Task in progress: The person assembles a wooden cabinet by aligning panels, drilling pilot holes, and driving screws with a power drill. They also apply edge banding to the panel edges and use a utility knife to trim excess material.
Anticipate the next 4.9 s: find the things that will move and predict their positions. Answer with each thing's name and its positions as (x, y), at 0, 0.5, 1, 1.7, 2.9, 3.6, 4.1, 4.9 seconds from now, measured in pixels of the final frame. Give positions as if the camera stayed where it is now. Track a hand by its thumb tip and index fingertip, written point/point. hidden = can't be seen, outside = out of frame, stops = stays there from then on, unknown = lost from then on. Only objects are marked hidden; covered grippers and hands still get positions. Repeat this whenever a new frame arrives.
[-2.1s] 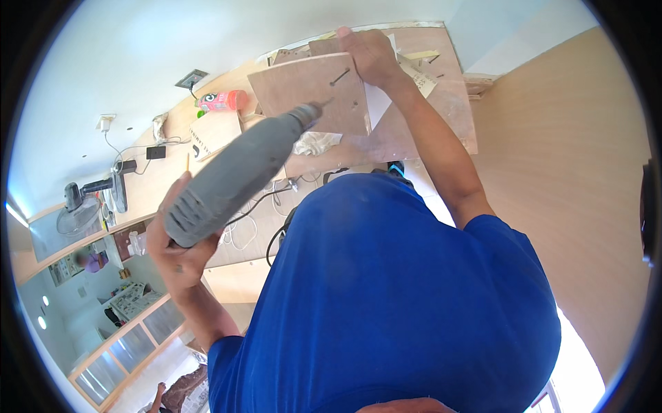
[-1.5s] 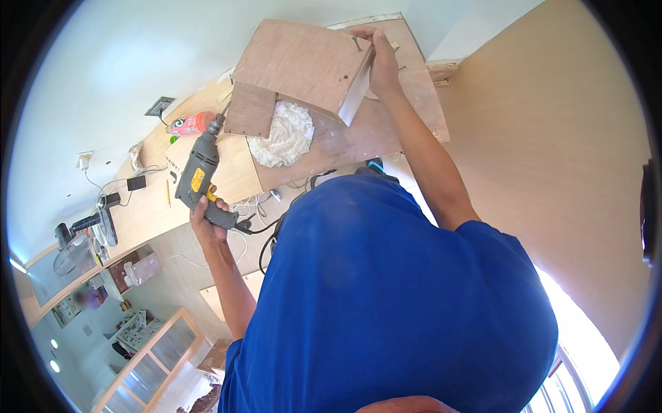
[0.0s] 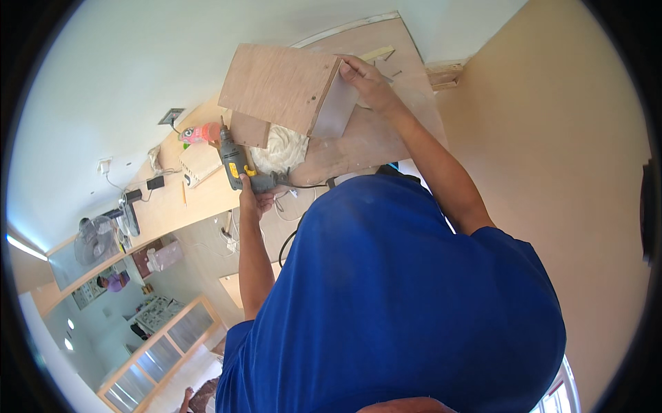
gray corded power drill: (235, 163) (176, 184) (176, 184) (176, 184) (176, 184) (176, 184) (217, 179) (215, 179)
plywood cabinet assembly with white panel: (290, 91) (289, 123) (286, 155) (285, 153) (290, 121) (278, 117) stops
black screw: hidden hidden hidden hidden hidden (385, 66) (320, 69) (311, 84)
left hand: (242, 173)/(266, 189) (225, 109)/(226, 110) (239, 120)/(245, 133) (245, 106)/(252, 120) (309, 56)/(295, 75) (233, 187)/(239, 190) (266, 173)/(269, 184) (239, 178)/(241, 174)
right hand: (341, 66)/(331, 59) (296, 102)/(289, 90) (264, 150)/(264, 129) (261, 135)/(262, 117) (410, 64)/(409, 60) (388, 68)/(388, 65) (324, 67)/(324, 62) (319, 84)/(315, 80)

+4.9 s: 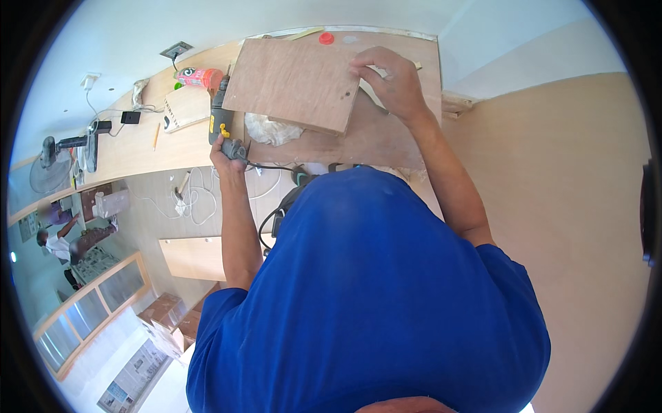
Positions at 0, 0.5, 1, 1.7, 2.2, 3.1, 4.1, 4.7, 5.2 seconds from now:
gray corded power drill: (220, 122) (207, 112) (133, 94) (212, 45) (244, 32) (256, 16) (262, 5) outside outside
black screw: (352, 66) (352, 69) (367, 58) (357, 56) stops
left hand: (221, 136)/(224, 133) (195, 131)/(203, 121) (119, 157)/(126, 131) (168, 109)/(172, 70) (210, 85)/(204, 36) (227, 59)/(226, 18) (228, 47)/outside (249, 20)/outside (243, 18)/outside
right hand: (359, 69)/(358, 64) (356, 75)/(358, 67) (371, 61)/(375, 52) (361, 57)/(360, 52) (360, 51)/(357, 47) (357, 55)/(354, 47) (356, 55)/(361, 43) (356, 59)/(363, 37) (353, 67)/(339, 50)

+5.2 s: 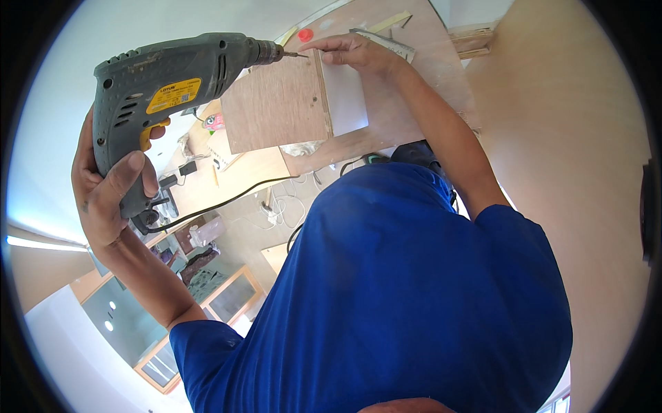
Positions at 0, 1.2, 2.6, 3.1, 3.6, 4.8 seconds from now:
left hand: (144, 155)/(130, 95) (141, 157)/(127, 93) (139, 156)/(133, 107) (141, 153)/(138, 105) (139, 150)/(130, 100) (142, 158)/(129, 105)
right hand: (321, 62)/(303, 51) (303, 74)/(303, 56) (294, 53)/(289, 63) (300, 57)/(301, 57) (296, 87)/(304, 52) (301, 79)/(310, 60)

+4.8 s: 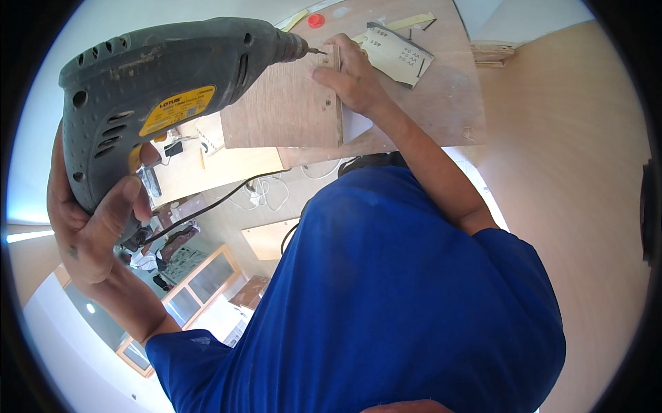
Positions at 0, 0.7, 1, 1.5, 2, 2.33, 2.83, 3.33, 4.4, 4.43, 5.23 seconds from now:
gray corded power drill: (165, 93) (166, 83) (165, 80) (166, 78) (155, 80) (142, 93) (157, 81) (163, 74) (167, 76) (167, 75) (188, 83)
left hand: (130, 179)/(110, 108) (120, 174)/(98, 93) (120, 174)/(98, 93) (121, 171)/(106, 94) (112, 179)/(127, 69) (110, 200)/(150, 95) (128, 162)/(131, 95) (121, 157)/(117, 87) (125, 159)/(123, 85) (125, 157)/(124, 84) (158, 166)/(152, 67)

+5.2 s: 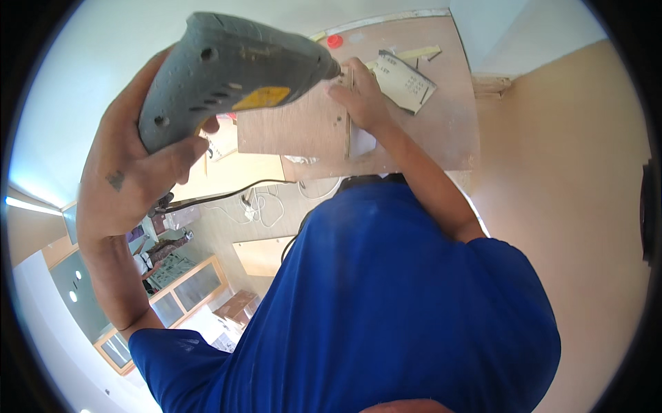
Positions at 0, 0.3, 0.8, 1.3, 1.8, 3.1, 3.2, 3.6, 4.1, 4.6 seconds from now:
gray corded power drill: (233, 72) (148, 117) (154, 219) (187, 280) (196, 284) (199, 188) (201, 187) (200, 176) (209, 142) (208, 135)
plywood cabinet assembly with white panel: (305, 122) (302, 116) (292, 145) (249, 177) (240, 175) outside outside outside stops
black screw: (339, 76) (337, 77) (303, 112) hidden hidden hidden hidden hidden hidden hidden
left hand: (194, 137)/(201, 52) (124, 192)/(114, 130) (162, 268)/(151, 241) (204, 312)/(190, 293) (209, 318)/(195, 295) (205, 244)/(202, 201) (206, 242)/(203, 198) (202, 229)/(203, 181) (210, 198)/(204, 150) (210, 195)/(205, 145)
right hand: (326, 90)/(338, 72) (336, 95)/(334, 63) (314, 127)/(307, 107) (273, 200)/(262, 164) (275, 199)/(260, 170) (373, 68)/outside (380, 55)/outside (371, 19)/outside (374, 25)/outside (376, 27)/outside

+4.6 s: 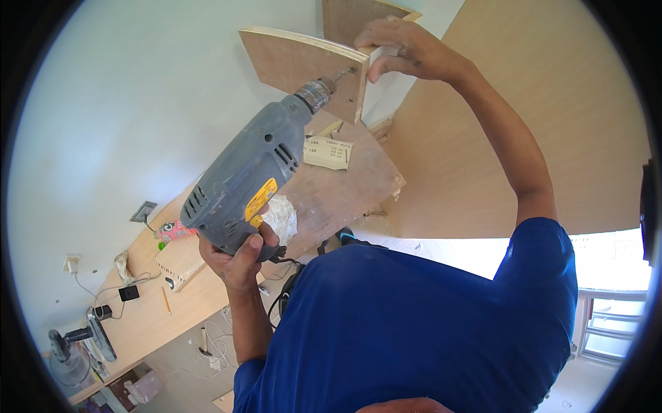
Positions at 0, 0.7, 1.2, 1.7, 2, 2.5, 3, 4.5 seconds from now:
gray corded power drill: (248, 176) (278, 189) (261, 191) (193, 224) (199, 254) (214, 247) (211, 245) (217, 232)
plywood cabinet assembly with white panel: (319, 60) (323, 68) (331, 68) (327, 77) (312, 74) (322, 101) (328, 108) (308, 116)
left hand: (255, 236)/(234, 195) (265, 230)/(229, 199) (270, 236)/(251, 214) (216, 278)/(197, 247) (216, 288)/(207, 268) (219, 267)/(220, 258) (217, 266)/(220, 255) (229, 238)/(215, 237)
right hand: (371, 79)/(362, 52) (375, 82)/(363, 54) (375, 79)/(360, 55) (368, 75)/(352, 50) (341, 56)/(332, 38) (343, 67)/(338, 61) (358, 60)/(346, 68) (355, 96)/(335, 90)

